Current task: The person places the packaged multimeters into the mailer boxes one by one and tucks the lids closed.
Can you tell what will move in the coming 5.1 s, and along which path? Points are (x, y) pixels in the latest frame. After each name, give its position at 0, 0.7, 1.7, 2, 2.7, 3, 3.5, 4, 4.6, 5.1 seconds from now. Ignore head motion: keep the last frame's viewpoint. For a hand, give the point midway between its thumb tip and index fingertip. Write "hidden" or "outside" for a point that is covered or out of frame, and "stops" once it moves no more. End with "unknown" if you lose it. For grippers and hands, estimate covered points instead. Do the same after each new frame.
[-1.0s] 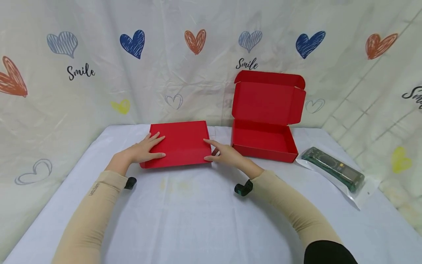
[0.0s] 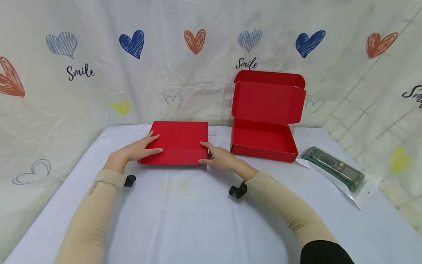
left hand: (165, 142) (165, 140) (149, 154) (147, 156) (146, 156) (147, 155) (149, 151) (149, 150) (149, 150) (157, 141)

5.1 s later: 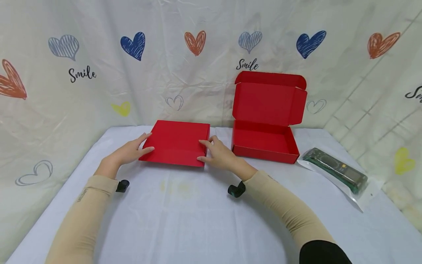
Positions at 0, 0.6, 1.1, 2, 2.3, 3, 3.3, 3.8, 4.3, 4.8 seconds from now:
left hand: (158, 142) (167, 143) (168, 149) stops

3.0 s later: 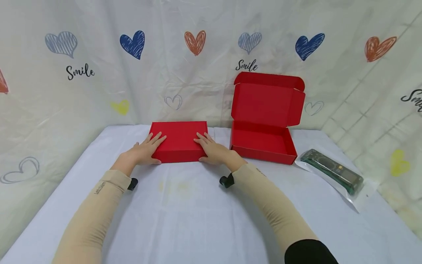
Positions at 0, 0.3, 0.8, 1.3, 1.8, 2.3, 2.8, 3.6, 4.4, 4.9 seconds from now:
left hand: (168, 149) (167, 150) (168, 148) (168, 148) (167, 147) (167, 146) (167, 146) (184, 129) (214, 122) (232, 128)
right hand: (202, 150) (202, 149) (202, 149) (202, 149) (202, 149) (201, 149) (201, 150) (220, 138) (262, 130) (292, 130)

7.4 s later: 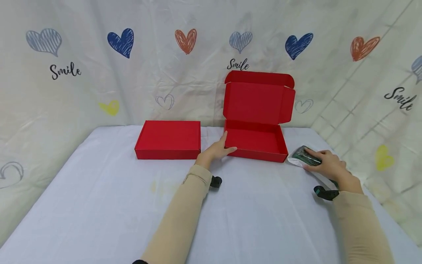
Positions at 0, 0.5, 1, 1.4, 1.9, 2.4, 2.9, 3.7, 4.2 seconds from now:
multimeter in plastic bag: (320, 166) (323, 157) (317, 145) (303, 136) (287, 131) (271, 131) (257, 131) (250, 133) (250, 134)
right hand: (312, 157) (317, 147) (310, 136) (297, 132) (282, 130) (266, 130) (255, 132) (246, 135) (245, 136)

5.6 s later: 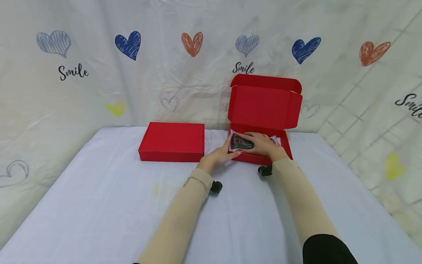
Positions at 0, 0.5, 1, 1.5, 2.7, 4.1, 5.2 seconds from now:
left hand: (242, 143) (240, 145) (239, 147) (237, 149) (231, 132) (227, 123) (233, 125)
right hand: (248, 144) (245, 145) (243, 147) (242, 150) (266, 142) (297, 126) (293, 130)

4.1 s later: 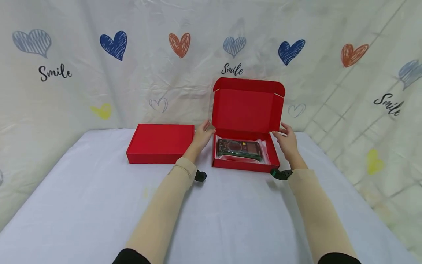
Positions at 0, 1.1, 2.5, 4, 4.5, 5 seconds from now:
red cardboard mailer box: (247, 134) (247, 135) (248, 141) (246, 142) (245, 144) (245, 146)
left hand: (217, 123) (222, 125) (223, 132) (222, 121) (222, 126) (223, 134)
right hand: (285, 126) (280, 130) (281, 130) (286, 127) (286, 130) (286, 139)

